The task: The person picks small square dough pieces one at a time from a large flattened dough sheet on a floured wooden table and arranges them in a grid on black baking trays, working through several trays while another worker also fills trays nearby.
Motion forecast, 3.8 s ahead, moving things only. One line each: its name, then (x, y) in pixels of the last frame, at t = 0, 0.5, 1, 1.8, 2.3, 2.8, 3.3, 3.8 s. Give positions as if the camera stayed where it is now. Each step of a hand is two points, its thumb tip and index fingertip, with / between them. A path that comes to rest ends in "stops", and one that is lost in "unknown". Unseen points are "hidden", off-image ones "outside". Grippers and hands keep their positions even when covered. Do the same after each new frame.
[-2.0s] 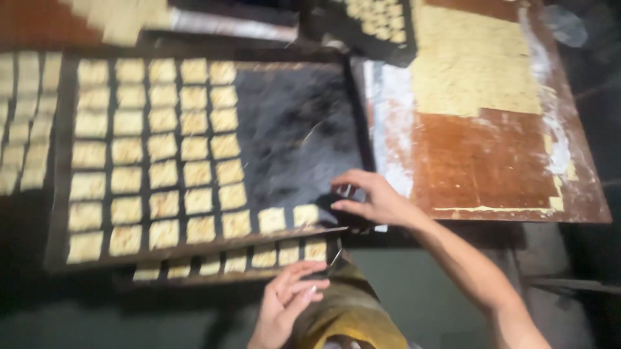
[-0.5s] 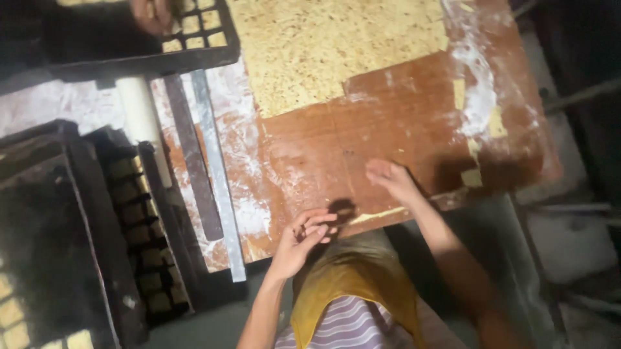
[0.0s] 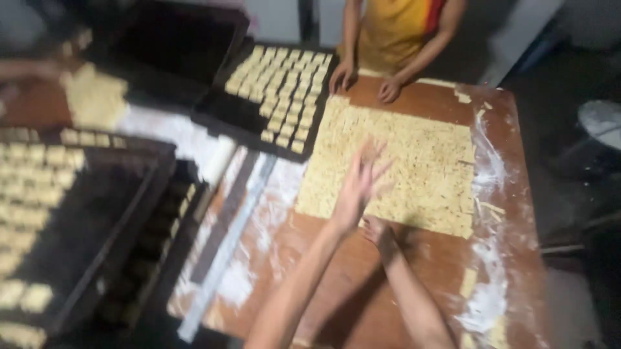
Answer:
square dough piece: hidden (356, 240) (313, 326) outside outside outside (113, 340) outside
square dough piece: hidden hidden hidden (128, 286) (84, 333) (89, 338) (95, 344) (95, 344)
left hand: (366, 177)/(369, 146) (344, 255)/(343, 249) (312, 326)/(314, 321) outside outside outside outside outside
right hand: (382, 192)/(385, 185) (361, 240)/(363, 238) (351, 196)/(355, 193) (126, 285)/(118, 272) (84, 348)/(80, 323) outside outside/(97, 334) outside/(96, 348)

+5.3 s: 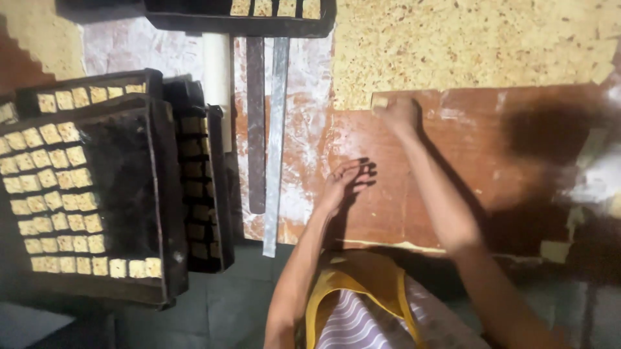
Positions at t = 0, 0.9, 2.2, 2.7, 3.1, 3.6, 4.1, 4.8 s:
square dough piece: (380, 101) (306, 228) (74, 249) (113, 205) (111, 198) (113, 238) stops
square dough piece: hidden (364, 85) (99, 226) (114, 242) stops
left hand: (356, 170)/(361, 163) (300, 230)/(301, 229) (49, 264)/(43, 255) (73, 241)/(62, 225) (61, 281)/(62, 265) (169, 282)/(170, 269) (247, 347)/(253, 328) (373, 121)/(368, 117)
right hand: (375, 110)/(387, 115) (356, 78)/(368, 82) (96, 241)/(86, 222) (94, 225)/(95, 207) (102, 222)/(93, 201) (113, 268)/(111, 238) (346, 297)/outside (603, 251)/outside

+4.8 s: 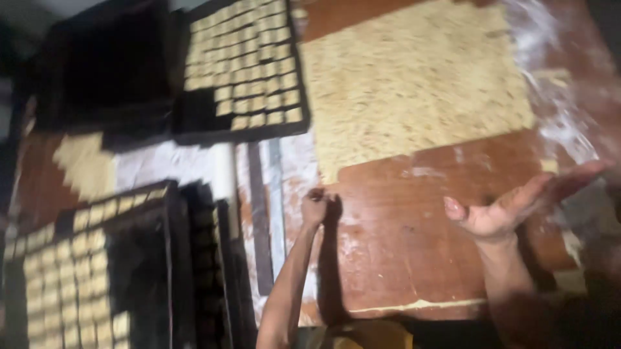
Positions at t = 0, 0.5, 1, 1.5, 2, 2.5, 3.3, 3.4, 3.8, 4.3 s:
square dough piece: (329, 177) (326, 180) (330, 194) (321, 258) (333, 268) (309, 331) outside outside (100, 322) (136, 257)
square dough piece: hidden hidden (512, 139) (529, 119) (556, 88) (316, 201) (138, 278) stops
left hand: (328, 193)/(324, 192) (333, 187)/(320, 191) (329, 196)/(326, 198) (322, 261)/(323, 259) (331, 274)/(328, 263) (303, 334)/(301, 319) outside outside (94, 332)/(94, 314) outside
right hand: (450, 206)/(540, 179) (531, 155)/(539, 160) (516, 135)/(529, 128) (512, 153)/(527, 150) (565, 89)/(578, 73) (315, 223)/(313, 200) (144, 284)/(136, 267) (141, 287)/(135, 271) (107, 310)/(106, 294) (148, 264)/(137, 248)

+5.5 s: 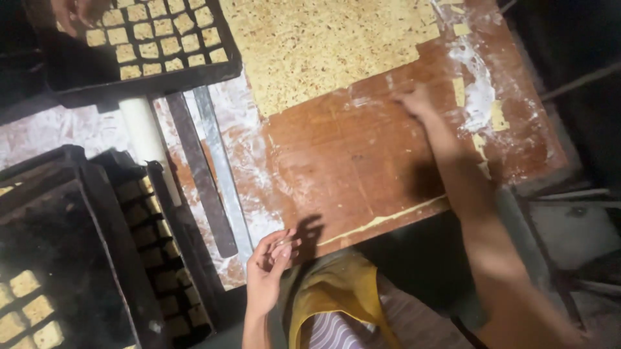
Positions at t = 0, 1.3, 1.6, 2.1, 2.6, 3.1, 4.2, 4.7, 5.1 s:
square dough piece: hidden (323, 202) (300, 214) (211, 300) outside (92, 295) (8, 211) stops
square dough piece: hidden hidden (360, 46) (78, 213) (29, 241) stops
left hand: (287, 250)/(287, 233) (325, 188)/(323, 183) (295, 215)/(291, 203) outside outside outside outside/(138, 348) (301, 281)/(294, 259) (355, 210)/(349, 190)
right hand: (393, 96)/(398, 91) (382, 69)/(390, 67) (343, 55)/(353, 44) (52, 246)/(38, 232) outside outside outside/(6, 243) outside outside

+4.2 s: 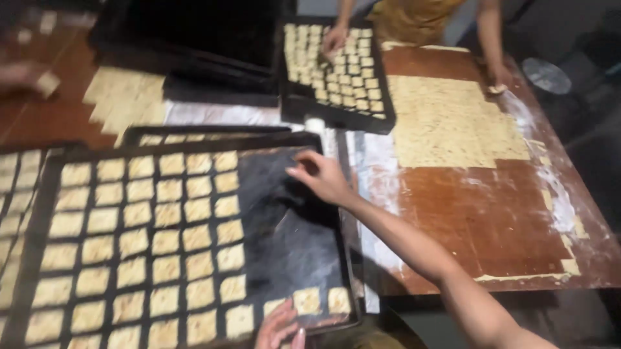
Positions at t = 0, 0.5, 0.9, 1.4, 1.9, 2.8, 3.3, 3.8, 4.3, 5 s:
square dough piece: hidden hidden hidden hidden (490, 193) (427, 247) (425, 298) (360, 331) outside outside
square dough piece: hidden hidden hidden hidden hidden (496, 168) outside (547, 233) (331, 279) (255, 292)
left hand: (301, 330)/(287, 312) (489, 268)/(485, 246) (530, 228)/(524, 212) (500, 227)/(490, 214) (489, 210)/(466, 203) (440, 239)/(431, 232) (423, 286)/(436, 283) (370, 347)/(352, 330) outside outside
right hand: (292, 172)/(298, 163) outside/(618, 39) outside (513, 122)/(512, 124) (495, 183)/(499, 184) (492, 168)/(496, 166) outside (564, 234)/(548, 223) (330, 285)/(321, 270) (262, 307)/(256, 281)

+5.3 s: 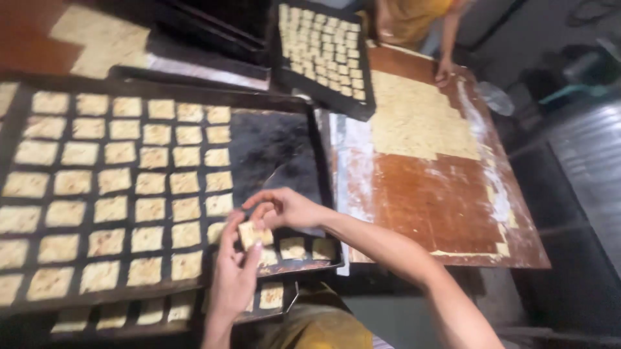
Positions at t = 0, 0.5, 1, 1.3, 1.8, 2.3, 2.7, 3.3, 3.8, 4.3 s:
square dough piece: (255, 234) (256, 193) (262, 198) stops
square dough piece: (252, 208) (262, 222) stops
pair of square dough pieces: hidden hidden hidden hidden hidden hidden hidden (428, 204) (404, 226) (405, 221)
square dough piece: hidden hidden hidden hidden hidden hidden hidden (438, 164) (426, 158) (358, 154)
left hand: (258, 242)/(247, 215) (247, 243)/(221, 208) (312, 257)/(300, 223) (404, 250)/(403, 224) (421, 201)/(415, 191) (414, 202)/(409, 201) (435, 163)/(440, 161) (430, 196)/(427, 197) (406, 217)/(404, 217) (409, 221)/(393, 208)
right hand: (259, 225)/(246, 209) (267, 207)/(258, 187) (419, 105)/(385, 86) (540, 124)/(458, 114) (488, 193)/(468, 190) (450, 176)/(444, 178) (440, 164)/(440, 167) (440, 166)/(445, 165) (422, 159)/(428, 160) (362, 156)/(358, 144)

